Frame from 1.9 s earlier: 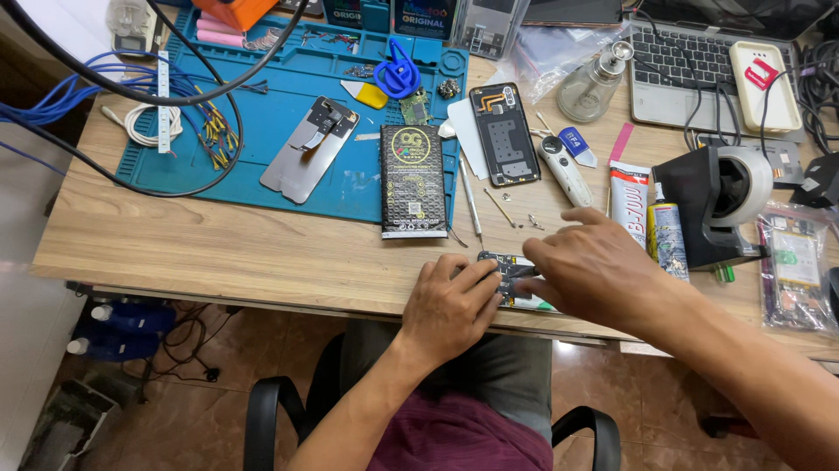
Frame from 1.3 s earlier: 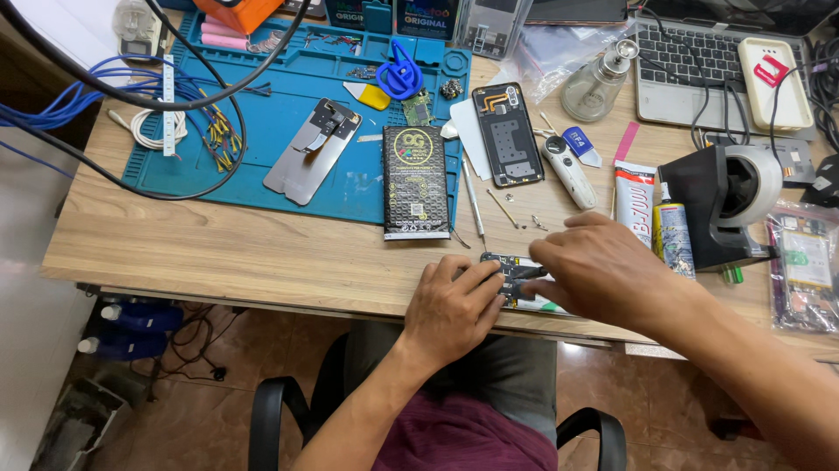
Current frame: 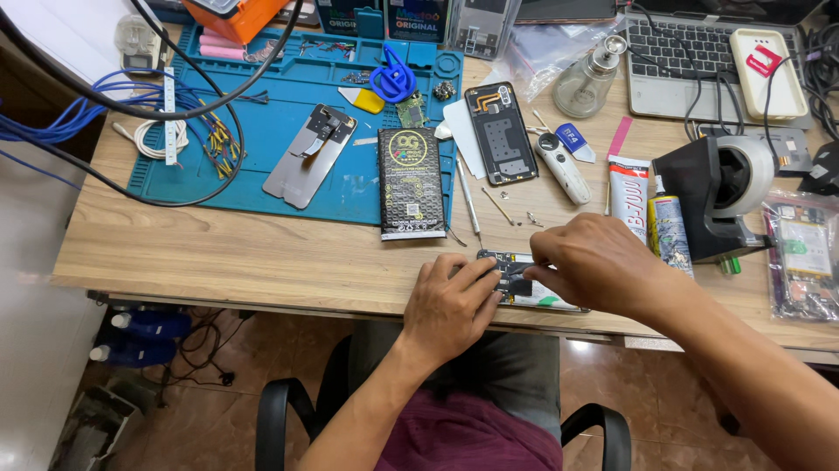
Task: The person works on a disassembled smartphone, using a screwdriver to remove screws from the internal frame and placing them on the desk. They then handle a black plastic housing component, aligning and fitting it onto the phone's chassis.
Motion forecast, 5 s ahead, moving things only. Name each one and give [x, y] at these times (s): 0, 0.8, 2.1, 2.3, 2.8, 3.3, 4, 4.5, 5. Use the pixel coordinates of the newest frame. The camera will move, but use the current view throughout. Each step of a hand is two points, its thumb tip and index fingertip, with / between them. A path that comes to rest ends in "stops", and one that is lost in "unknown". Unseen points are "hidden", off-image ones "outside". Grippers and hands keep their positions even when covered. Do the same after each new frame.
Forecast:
precision screwdriver: [532, 271] [561, 202] [572, 242] [570, 246] [571, 251] [568, 257] [542, 255] [525, 247] [508, 243]
left hand: [500, 293]/[499, 277] [534, 229]/[502, 194] [506, 229]/[514, 218] [508, 232]/[512, 226] [511, 238]/[508, 231] [510, 252]/[507, 243] [479, 279]/[475, 278] [504, 307]/[492, 273] [501, 307]/[492, 273]
right hand: [536, 265]/[553, 264] [551, 203]/[554, 197] [581, 236]/[576, 243] [577, 240]/[573, 248] [575, 245]/[574, 253] [564, 259]/[569, 249] [547, 261]/[556, 254] [511, 253]/[528, 248] [501, 251]/[514, 244]

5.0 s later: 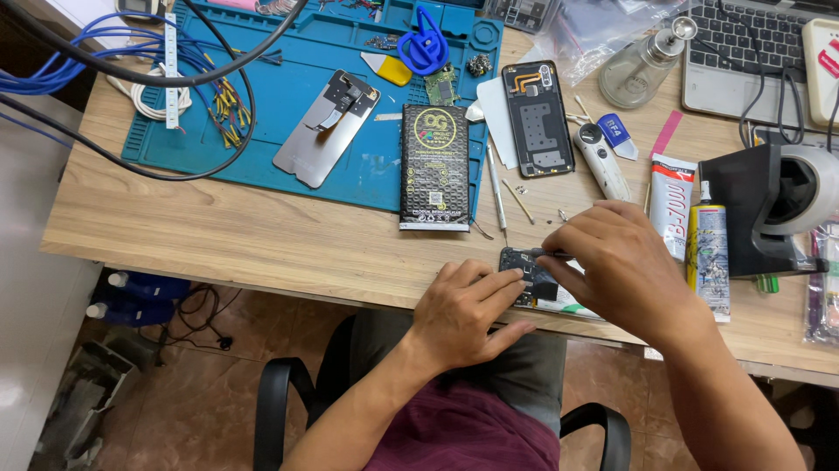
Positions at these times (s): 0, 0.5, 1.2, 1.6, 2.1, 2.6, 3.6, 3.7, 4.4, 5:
precision screwdriver: [547, 253] [528, 248] hidden hidden [536, 248] [600, 211] [593, 229] [595, 247] [593, 285] [594, 289]
left hand: [534, 323]/[525, 284] [533, 324]/[523, 287] [536, 327]/[524, 289] [538, 327]/[525, 290] [538, 329]/[526, 292] [533, 334]/[527, 293] [512, 282]/[508, 262] [495, 256]/[501, 246] [528, 253]/[528, 250] [526, 271]/[527, 261]
right hand: [538, 261]/[553, 255] [528, 258]/[532, 241] [525, 240]/[562, 241] [532, 245]/[564, 243] [536, 258]/[550, 243] [595, 217]/[602, 207] [588, 226]/[592, 220] [589, 244]/[591, 239] [590, 284]/[593, 277] [587, 291]/[594, 282]

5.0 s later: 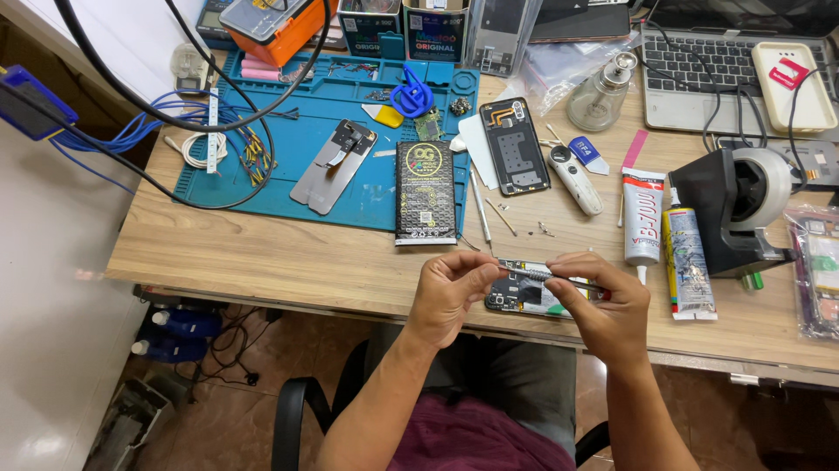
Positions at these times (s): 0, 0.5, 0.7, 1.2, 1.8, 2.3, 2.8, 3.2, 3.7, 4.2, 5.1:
precision screwdriver: [553, 277] [530, 273] [523, 269] [513, 266] [497, 261] [499, 259] [501, 258] [502, 261] [558, 210] [544, 213] [568, 259]
left hand: [497, 268]/[498, 261] [511, 339]/[502, 296] [509, 337]/[500, 294] [504, 336]/[497, 297] [508, 337]/[499, 299] [507, 335]/[500, 298] [508, 335]/[501, 299] [511, 336]/[501, 300] [510, 339]/[506, 297] [515, 337]/[509, 296] [545, 287]/[518, 243]
right hand: [547, 280]/[552, 272] [524, 278]/[536, 275] [515, 276]/[526, 271] [509, 267]/[517, 266] [500, 261]/[502, 255] [494, 255]/[524, 252] [502, 270]/[502, 247] [499, 274]/[505, 255] [549, 216]/[551, 206] [535, 217]/[538, 208] [562, 259]/[561, 253]

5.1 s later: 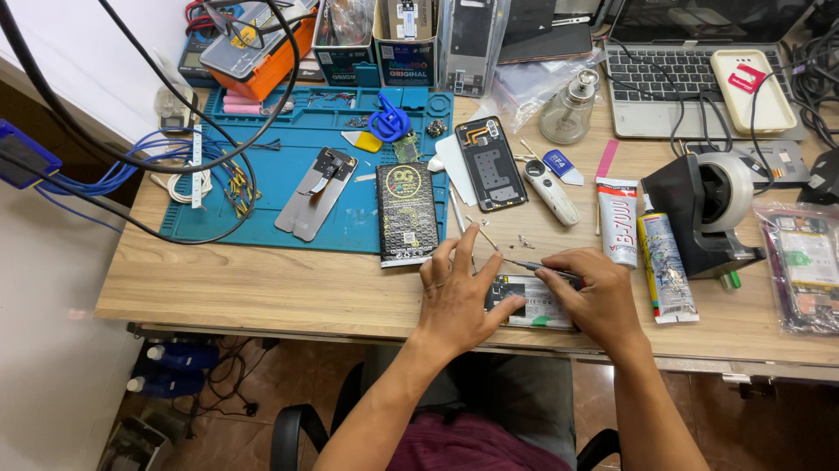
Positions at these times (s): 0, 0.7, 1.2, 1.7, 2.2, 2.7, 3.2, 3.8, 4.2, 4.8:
precision screwdriver: [547, 270] [544, 269] [548, 270] [555, 271] [551, 272] [537, 283] [531, 292] [528, 297] [529, 293] [491, 296]
left hand: [525, 299]/[497, 258] [522, 306]/[490, 261] [527, 306]/[500, 262] [525, 305]/[486, 257] [512, 300]/[479, 260] [483, 262]/[494, 271] [480, 276]/[482, 268] [478, 289]/[480, 278] [464, 297]/[466, 285] [448, 327]/[464, 309]
right hand: [541, 270]/[540, 265] [540, 271]/[540, 265] [544, 270]/[544, 266] [548, 266]/[553, 265] [544, 270]/[547, 266] [536, 283]/[538, 274] [528, 293]/[530, 285] [524, 301]/[528, 292] [524, 297]/[531, 286] [491, 305]/[504, 299]

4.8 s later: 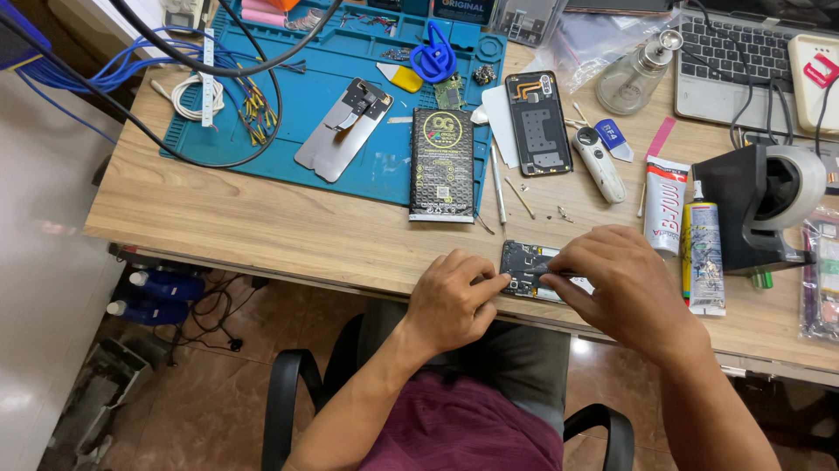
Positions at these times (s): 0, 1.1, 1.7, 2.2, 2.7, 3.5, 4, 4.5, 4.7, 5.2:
precision screwdriver: [544, 270] hidden hidden hidden [533, 266] [555, 233] [589, 243] [592, 283] [588, 286] [593, 290]
left hand: [488, 295]/[509, 279] [486, 292]/[500, 283] [487, 289]/[502, 282] [491, 289]/[506, 283] [490, 290]/[507, 282] [490, 290]/[507, 284] [521, 285]/[517, 271] [522, 251]/[531, 246] [530, 254]/[531, 260] [529, 263]/[526, 257]
right hand: [543, 278]/[559, 274] [524, 264]/[547, 262] [527, 269]/[549, 260] [526, 271]/[545, 260] [534, 276]/[537, 254] [552, 233]/[549, 230] [582, 242]/[584, 237] [593, 292]/[604, 281] [585, 293]/[597, 282] [588, 295]/[598, 286]

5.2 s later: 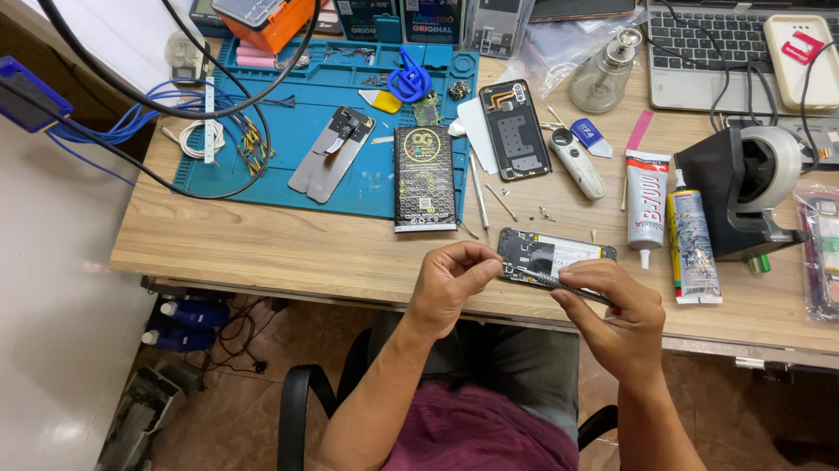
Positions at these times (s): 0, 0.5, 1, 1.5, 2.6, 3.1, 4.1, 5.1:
precision screwdriver: [558, 284] [554, 285] [526, 275] [520, 269] hidden hidden [535, 194] [558, 259]
left hand: [500, 263]/[499, 258] [497, 284]/[497, 276] [507, 326]/[500, 286] [512, 322]/[497, 282] [510, 319]/[505, 280] [510, 319]/[507, 279] [514, 317]/[508, 283] [486, 249]/[496, 243]
right hand: [555, 289]/[562, 279] [555, 290]/[557, 279] [526, 282]/[534, 272] [513, 276]/[521, 267] [504, 265]/[524, 257] [502, 276]/[522, 259] [537, 198]/[533, 190] [557, 259]/[557, 254]

